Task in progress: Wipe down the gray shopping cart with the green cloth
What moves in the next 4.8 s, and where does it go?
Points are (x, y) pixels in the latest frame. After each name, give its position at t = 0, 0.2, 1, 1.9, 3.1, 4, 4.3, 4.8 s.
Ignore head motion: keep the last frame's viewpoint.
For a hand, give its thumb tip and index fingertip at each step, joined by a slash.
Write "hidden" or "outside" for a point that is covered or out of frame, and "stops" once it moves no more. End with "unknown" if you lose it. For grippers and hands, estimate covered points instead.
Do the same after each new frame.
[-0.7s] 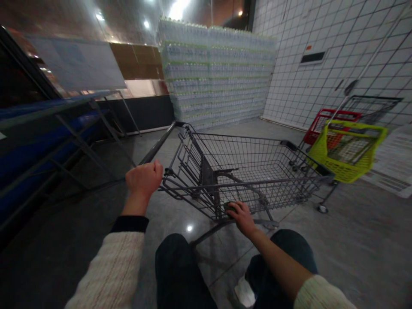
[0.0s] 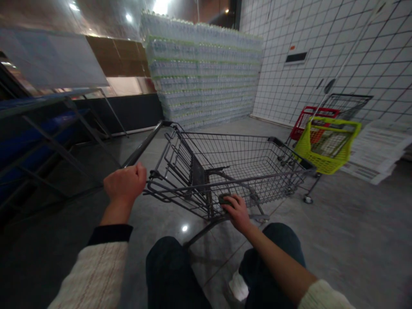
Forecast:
green cloth: (225, 200) (224, 190) (236, 188) (231, 203) (204, 212) (214, 217) (212, 207) (227, 213)
right hand: (228, 207)/(221, 206) (225, 196)/(220, 196) (239, 194)/(231, 192) (235, 209)/(227, 206) (210, 217)/(199, 214) (213, 223)/(205, 222) (216, 213)/(207, 213) (228, 216)/(220, 214)

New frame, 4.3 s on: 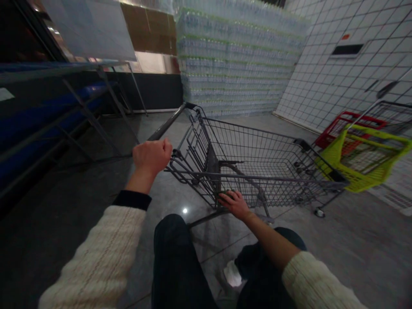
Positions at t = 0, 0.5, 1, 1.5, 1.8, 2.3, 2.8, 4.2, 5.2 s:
green cloth: (223, 197) (235, 206) (228, 199) (234, 202) (232, 193) (241, 192) (246, 204) (225, 198) (207, 199)
right hand: (225, 204)/(217, 202) (236, 210)/(228, 206) (234, 207)/(225, 201) (238, 208)/(230, 201) (235, 203)/(227, 198) (243, 201)/(237, 199) (248, 210)/(242, 210) (228, 205)/(221, 202) (213, 209)/(207, 207)

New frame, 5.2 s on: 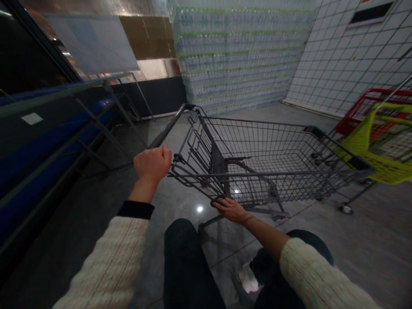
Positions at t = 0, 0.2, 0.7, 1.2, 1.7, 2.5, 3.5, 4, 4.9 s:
green cloth: (215, 203) (235, 210) (234, 200) (217, 183) (241, 205) (247, 177) (253, 209) (252, 206) (242, 211)
right hand: (222, 213)/(216, 211) (234, 217)/(230, 217) (235, 206)/(230, 205) (218, 196)/(212, 193) (243, 211)/(237, 210) (249, 192)/(242, 188) (254, 217)/(249, 217) (254, 212)/(248, 210) (244, 212)/(249, 201)

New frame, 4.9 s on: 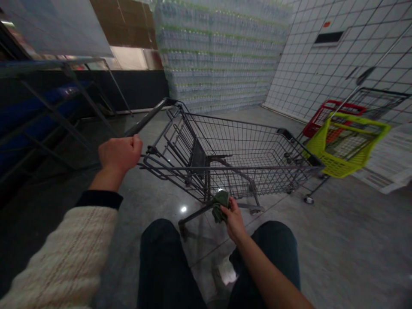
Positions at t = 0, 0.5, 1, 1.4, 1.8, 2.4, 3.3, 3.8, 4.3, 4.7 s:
green cloth: (220, 206) (205, 211) (183, 170) (184, 182) (168, 176) (185, 181) (214, 193) (209, 200) (196, 197) (185, 182)
left hand: (136, 136)/(132, 147) (211, 216)/(205, 203) (189, 179)/(182, 165) (190, 196)/(190, 181) (177, 181)/(167, 172) (193, 186)/(185, 178) (214, 197)/(219, 191) (210, 204)/(215, 197) (198, 200)/(200, 192) (189, 188)/(186, 182)
right hand: (222, 207)/(227, 197) (220, 215)/(211, 207) (256, 166)/(259, 174) (249, 171)/(253, 177) (248, 174)/(250, 177) (240, 173)/(244, 177) (221, 172)/(235, 179) stops

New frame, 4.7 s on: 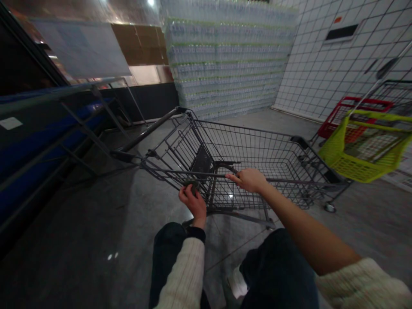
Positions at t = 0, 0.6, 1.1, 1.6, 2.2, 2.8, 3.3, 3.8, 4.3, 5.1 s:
green cloth: (192, 186) (213, 198) (204, 189) (207, 181) (215, 186) (225, 190) (231, 201) (224, 200) (205, 200) (204, 206)
left hand: (196, 192)/(193, 186) (214, 204)/(217, 197) (208, 192)/(208, 186) (209, 190)/(208, 183) (217, 195)/(218, 188) (227, 199)/(229, 191) (231, 207)/(238, 201) (224, 208)/(229, 200) (207, 207)/(208, 198) (206, 209)/(205, 201)

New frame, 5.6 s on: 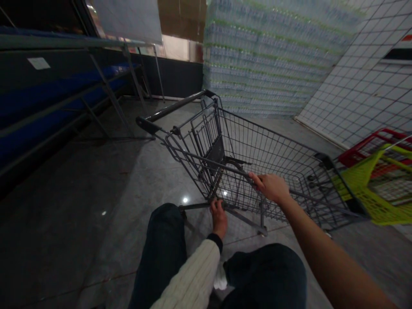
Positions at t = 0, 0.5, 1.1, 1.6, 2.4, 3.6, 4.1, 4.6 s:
green cloth: (218, 203) (225, 194) (241, 202) (234, 201) (210, 194) hidden (236, 213) (216, 201)
left hand: (221, 208)/(223, 200) (227, 200)/(230, 194) (238, 206)/(244, 203) (232, 210)/(237, 210) (212, 196)/(209, 189) unknown

